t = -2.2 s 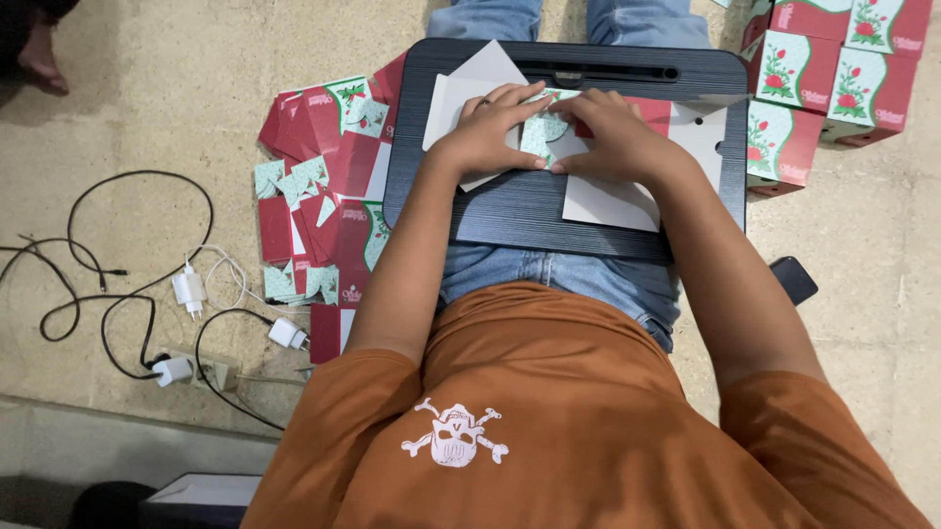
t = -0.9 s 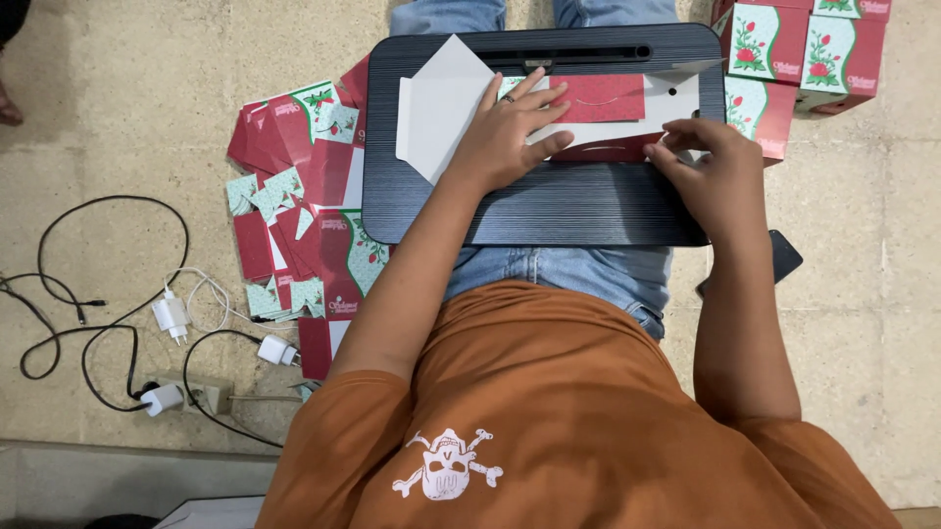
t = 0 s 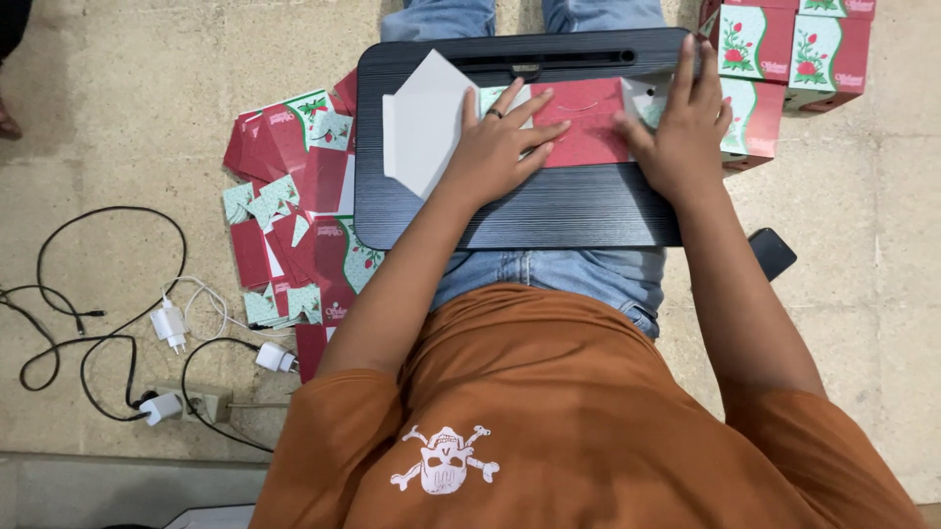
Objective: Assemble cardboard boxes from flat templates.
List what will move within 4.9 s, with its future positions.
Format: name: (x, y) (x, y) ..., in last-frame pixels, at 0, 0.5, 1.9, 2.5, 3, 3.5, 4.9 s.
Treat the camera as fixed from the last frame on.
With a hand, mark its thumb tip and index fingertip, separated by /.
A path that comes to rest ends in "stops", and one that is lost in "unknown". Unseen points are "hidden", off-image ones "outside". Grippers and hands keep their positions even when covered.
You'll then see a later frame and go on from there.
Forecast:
red floral cardboard box template: (547, 125) (542, 123) (539, 125) (540, 123) (541, 121) (541, 123) (503, 135)
left hand: (552, 145)/(569, 127) (561, 152)/(562, 123) (556, 147)/(571, 113) (559, 153)/(578, 117) (568, 157)/(572, 108) (551, 159)/(568, 106) (586, 160)/(609, 111)
right hand: (610, 115)/(689, 42) (631, 148)/(697, 104) (596, 146)/(644, 90) (583, 153)/(644, 94) (576, 153)/(642, 97) (609, 151)/(654, 100) (593, 162)/(609, 125)

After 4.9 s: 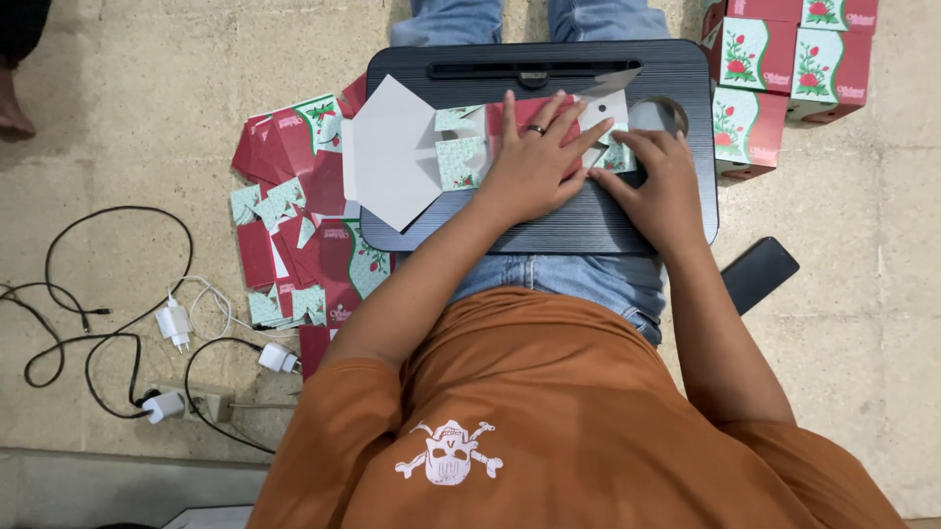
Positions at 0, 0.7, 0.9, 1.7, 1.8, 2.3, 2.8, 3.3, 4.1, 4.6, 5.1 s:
left hand: (589, 169)/(612, 120) (593, 169)/(612, 149) (589, 169)/(611, 150) (591, 174)/(579, 131) (595, 170)/(586, 92) (596, 167)/(584, 99) (595, 163)/(575, 97) (600, 163)/(579, 96) (605, 174)/(577, 94) (592, 156)/(574, 108) (591, 156)/(585, 105)
right hand: (596, 170)/(612, 135) (600, 162)/(630, 116) (616, 165)/(636, 113) (602, 148)/(617, 88) (599, 149)/(608, 110) (601, 117)/(607, 91) (593, 111)/(623, 88) (596, 110)/(623, 85) (603, 113)/(643, 59) (576, 132)/(607, 55) (586, 115)/(586, 68)

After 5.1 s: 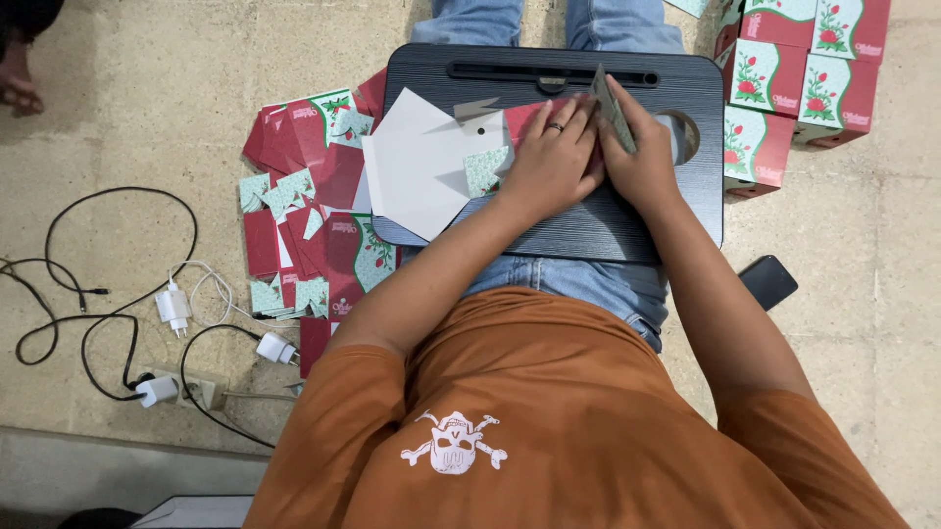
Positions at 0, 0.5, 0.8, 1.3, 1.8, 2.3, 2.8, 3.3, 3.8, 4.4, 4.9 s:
left hand: (604, 164)/(601, 113) (600, 142)/(608, 97) (584, 144)/(605, 102) (598, 163)/(597, 118) (591, 160)/(602, 116) (589, 155)/(629, 133) (598, 172)/(612, 132) (600, 172)/(613, 131) (601, 167)/(613, 131) (514, 177)/(477, 90) (509, 174)/(505, 156)
right hand: (603, 123)/(606, 77) (590, 144)/(576, 109) (615, 129)/(603, 82) (584, 122)/(601, 76) (604, 125)/(593, 93) (562, 203)/(582, 137) (615, 179)/(613, 150) (613, 174)/(613, 152) (605, 203)/(619, 173) (597, 164)/(590, 141) (576, 144)/(598, 153)

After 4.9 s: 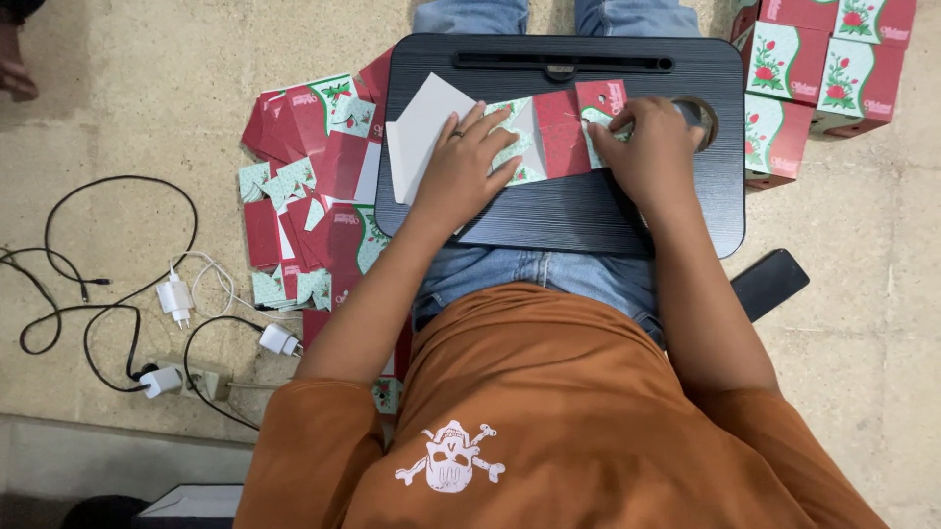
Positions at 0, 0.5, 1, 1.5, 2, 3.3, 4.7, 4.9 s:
red floral cardboard box template: (515, 143) (557, 137) (558, 139) (559, 146) (554, 148) (546, 145) (589, 91) (588, 81)
left hand: (521, 161)/(516, 141) (563, 161)/(558, 141) (595, 159)/(594, 136) (514, 126)/(524, 117) (567, 134)/(566, 94) (561, 129)/(560, 75) (530, 89)/(501, 63) (540, 98)/(520, 59)
right hand: (592, 130)/(614, 139) (632, 103)/(658, 61) (586, 146)/(579, 103) (565, 181)/(545, 135) (584, 192)/(606, 145) (560, 188)/(576, 88) (719, 56)/(697, 85) (642, 89)/(649, 59)

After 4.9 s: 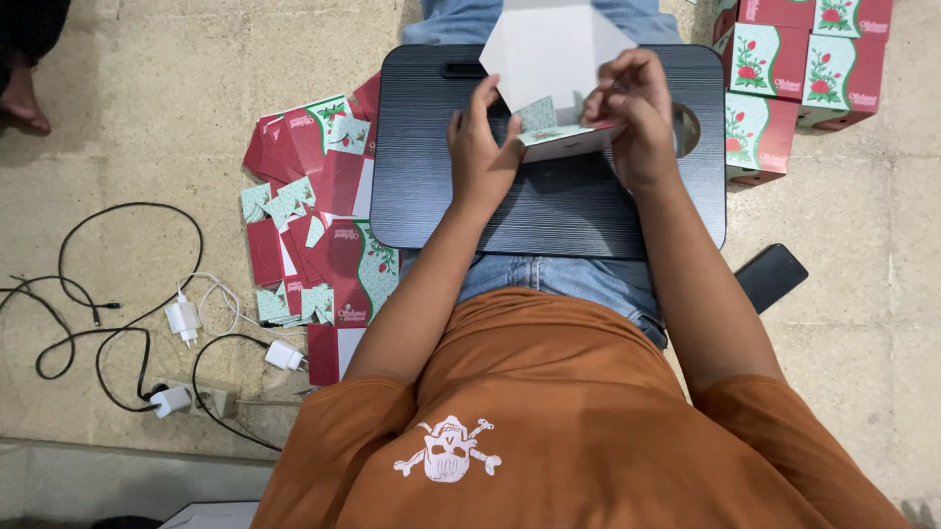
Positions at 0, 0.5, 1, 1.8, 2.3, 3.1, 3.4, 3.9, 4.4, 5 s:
red floral cardboard box template: (562, 96) (535, 122) (501, 113) (511, 131) (493, 123) (509, 138) (507, 148) (507, 149) (537, 130) (542, 123)
left hand: (518, 114)/(497, 79) (494, 100)/(447, 61) (496, 97)/(394, 72) (522, 174)/(525, 165) (522, 134)/(513, 120) (551, 131)/(545, 139) (562, 139)/(556, 145) (568, 150)/(569, 130) (523, 125)/(505, 101) (547, 145)/(546, 141)
right hand: (612, 101)/(616, 73) (559, 119)/(582, 61) (538, 174)/(553, 71) (600, 114)/(585, 77) (522, 223)/(546, 191) (601, 128)/(600, 111) (592, 131)/(584, 120) (579, 146)/(571, 131) (604, 125)/(605, 125) (605, 125)/(609, 127)

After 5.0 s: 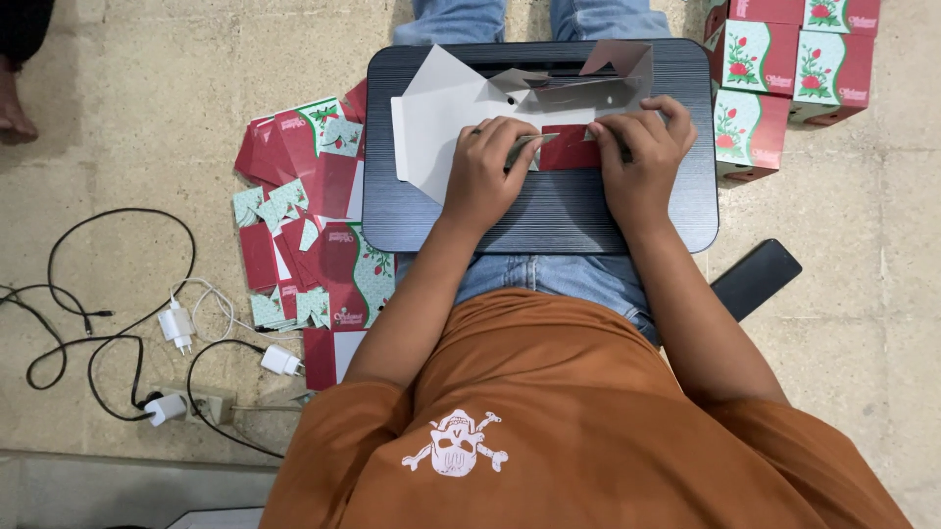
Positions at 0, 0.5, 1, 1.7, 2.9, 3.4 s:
red floral cardboard box template: (532, 121) (532, 114) (539, 103) (547, 97) (544, 110) (570, 145)
left hand: (538, 142)/(536, 138) (558, 139)/(566, 134) (534, 156)/(575, 113) (552, 140)/(582, 124) (515, 172)/(521, 185) (489, 126)/(517, 129)
right hand: (595, 122)/(599, 124) (592, 133)/(586, 132) (606, 143)/(597, 124) (601, 145)/(591, 131) (687, 112)/(672, 101) (568, 169)/(560, 152)

